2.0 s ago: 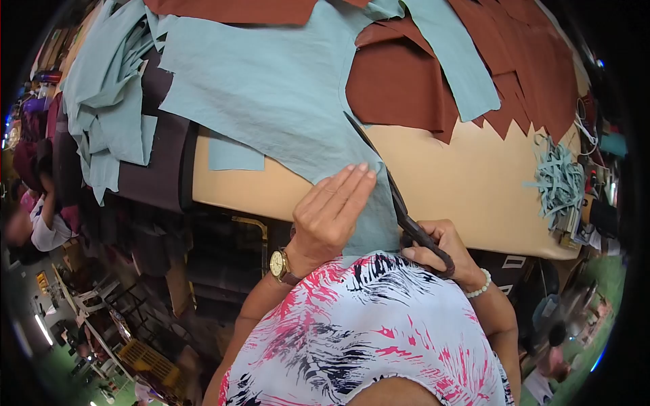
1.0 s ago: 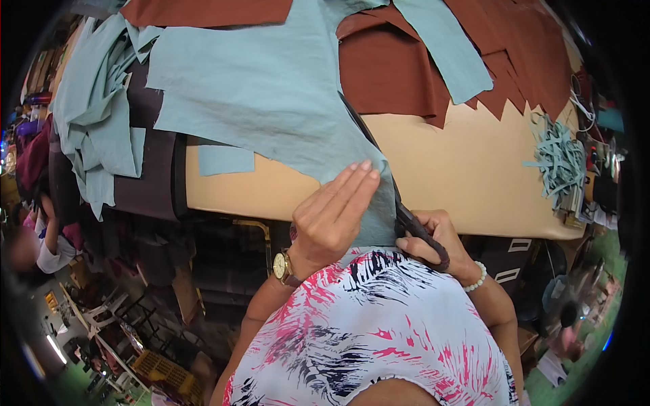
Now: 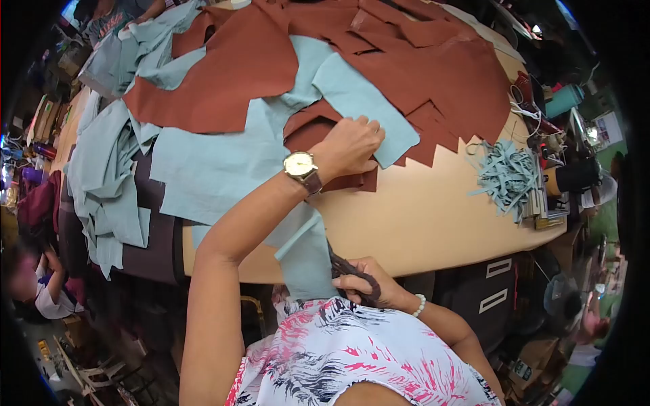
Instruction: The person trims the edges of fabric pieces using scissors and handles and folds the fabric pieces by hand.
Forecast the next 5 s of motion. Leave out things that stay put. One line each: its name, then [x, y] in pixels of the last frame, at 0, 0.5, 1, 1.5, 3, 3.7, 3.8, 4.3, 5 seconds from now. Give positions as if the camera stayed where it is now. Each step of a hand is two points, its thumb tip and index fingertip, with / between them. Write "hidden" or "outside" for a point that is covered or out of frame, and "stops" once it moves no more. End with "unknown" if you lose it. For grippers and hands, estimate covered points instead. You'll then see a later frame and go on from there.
large black scissors: [335, 262] [364, 254] [408, 250] [439, 176] [434, 207] [434, 207] [440, 179] [452, 209] [445, 277]
large light blue fabric piece: [239, 167] [290, 176] [294, 183] [269, 185] [293, 202] [315, 219] [311, 212] [316, 222] [304, 214]
left hand: [371, 149]/[371, 141] [416, 8]/[398, 37] [328, 106]/[329, 71] [305, 227]/[283, 189] [249, 262]/[233, 232] [341, 188]/[327, 149] [332, 170]/[323, 147] [356, 186]/[351, 172] [395, 277]/[393, 274]
right hand: [334, 281]/[340, 287] [380, 286]/[388, 290] [419, 281]/[422, 284] [433, 211]/[446, 210] [351, 73]/[354, 55] [414, 230]/[426, 222] [437, 205]/[446, 198] [448, 238]/[454, 233] [471, 317]/[478, 305]

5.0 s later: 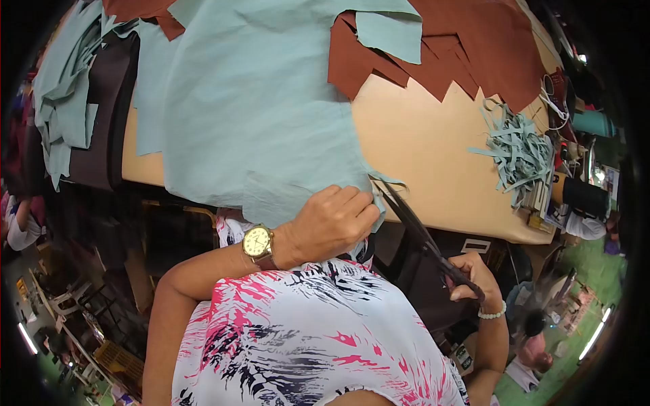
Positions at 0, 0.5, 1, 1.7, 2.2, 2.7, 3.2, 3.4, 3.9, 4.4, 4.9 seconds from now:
large black scissors: [424, 238] [413, 231] [409, 226] [406, 230] [403, 233] [395, 230] [386, 239] [376, 238] [373, 236] [370, 223] [368, 218]
large light blue fabric piece: [264, 112] [263, 117] [260, 118] [259, 124] [259, 126] [258, 125] [262, 127] [259, 120] [260, 109] [258, 112] [260, 115]
left hand: [365, 219]/[363, 214] [366, 224]/[365, 217] [363, 228]/[365, 219] [361, 229]/[365, 221] [362, 230]/[366, 221] [363, 236]/[365, 227] [358, 237]/[360, 231] [354, 238]/[358, 221] [326, 214]/[340, 174] stops
right hand: [444, 300]/[454, 286] [431, 284]/[441, 273] [427, 275]/[437, 267] [416, 277]/[429, 272] [412, 277]/[426, 274] [399, 278]/[413, 275] [383, 282]/[396, 285] [376, 284]/[391, 290] [374, 286]/[383, 290] [368, 270]/[381, 273] [362, 266]/[376, 272]

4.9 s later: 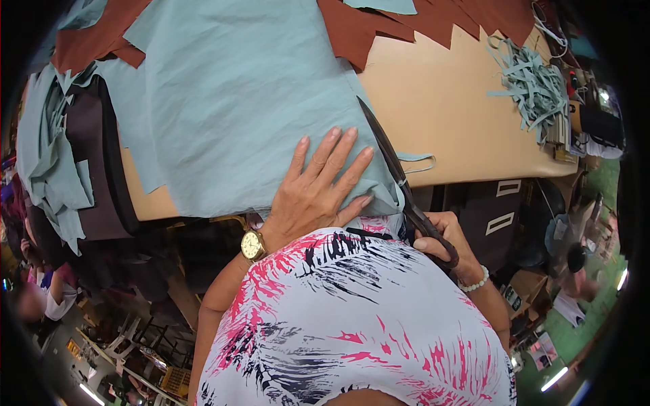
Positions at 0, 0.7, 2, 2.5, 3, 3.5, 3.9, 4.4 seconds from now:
large black scissors: [404, 189] [407, 189] [408, 195] [412, 202] [403, 186] stops
large light blue fabric piece: [259, 112] [258, 113] [260, 124] [263, 119] [262, 127] [266, 131] stops
left hand: [364, 201]/[369, 150] [363, 199]/[370, 150] [359, 160]/[353, 149] [369, 162]/[362, 156] [373, 171]/[367, 167] [375, 176]/[370, 170] [377, 177]/[371, 172] [377, 179]/[368, 175]
right hand: [411, 243]/[425, 244] [412, 244]/[428, 246] [413, 248]/[422, 251] [421, 258]/[428, 256] [406, 251]/[417, 242] stops

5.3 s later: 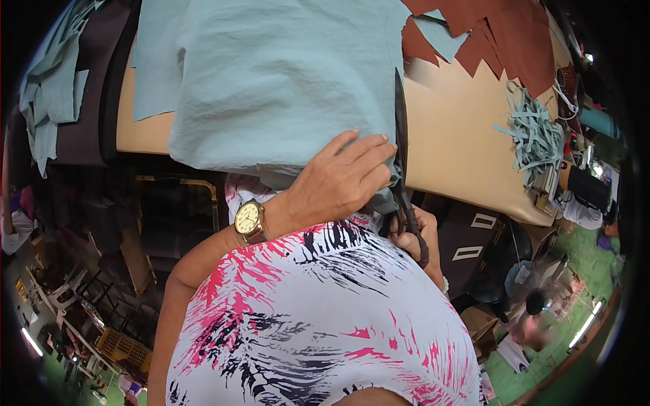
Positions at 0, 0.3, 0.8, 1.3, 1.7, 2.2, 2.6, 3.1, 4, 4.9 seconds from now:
large black scissors: [401, 181] [401, 180] [402, 181] [401, 172] [400, 168] [400, 170] [402, 167] [400, 162] [395, 196] [399, 188]
large light blue fabric piece: [289, 96] [289, 98] [291, 100] [289, 97] [284, 97] [285, 97] [284, 95] [286, 95] [318, 93] [297, 122]
left hand: [378, 185]/[373, 177] [378, 186]/[373, 177] [378, 186]/[373, 178] [374, 193]/[371, 184] [369, 196]/[365, 189] [367, 196]/[363, 192] [369, 199]/[364, 194] [366, 199]/[363, 195] [378, 180]/[392, 152] [358, 122]/[359, 50]
right hand: [392, 237]/[395, 230] [391, 235]/[395, 232] [387, 234]/[401, 238] [394, 228]/[400, 225] [392, 221]/[398, 223] [388, 218]/[398, 226] [392, 218]/[403, 225] [390, 211]/[401, 220] [388, 249]/[401, 255] [393, 242]/[405, 248]

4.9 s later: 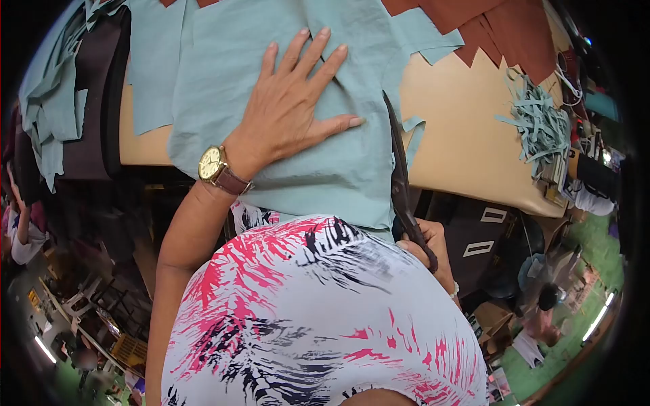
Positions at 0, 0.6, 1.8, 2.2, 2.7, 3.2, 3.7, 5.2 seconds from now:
large black scissors: [399, 187] [397, 179] [392, 176] [391, 164] [390, 166] [393, 148] [388, 141] [396, 154]
large light blue fabric piece: [289, 127] [292, 110] [293, 109] [289, 105] [291, 105] [300, 85] [299, 81] [320, 92]
left hand: [352, 122]/[346, 49] [353, 120]/[348, 44] [365, 113]/[345, 46] [367, 112]/[345, 45] [359, 101]/[344, 40] [306, 46]/outside [309, 56]/[297, 7] [307, 77]/[304, 71]
right hand: [395, 243]/[409, 248] [393, 237]/[405, 240] [381, 232]/[389, 239] [378, 222]/[386, 228] [383, 223]/[385, 226] [392, 200]/[386, 213] [386, 192]/[378, 207] [385, 204]/[382, 213]

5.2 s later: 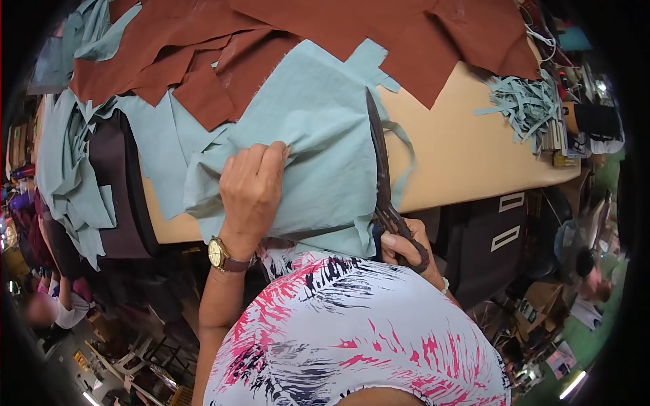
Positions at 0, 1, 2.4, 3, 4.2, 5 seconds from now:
large black scissors: [383, 190] [380, 197] [413, 214] [406, 206] [408, 215] [404, 251]
large light blue fabric piece: [300, 162] [299, 168] [350, 179] hidden [354, 186] [362, 184]
left hand: [285, 152]/[281, 149] [283, 154]/[281, 150] [383, 174]/[370, 101] unknown
right hand: [382, 237]/[384, 244] [376, 243]/[385, 250] [432, 267]/[428, 264] [429, 261]/[420, 261] [406, 272]/[414, 276] [397, 279]/[405, 282]

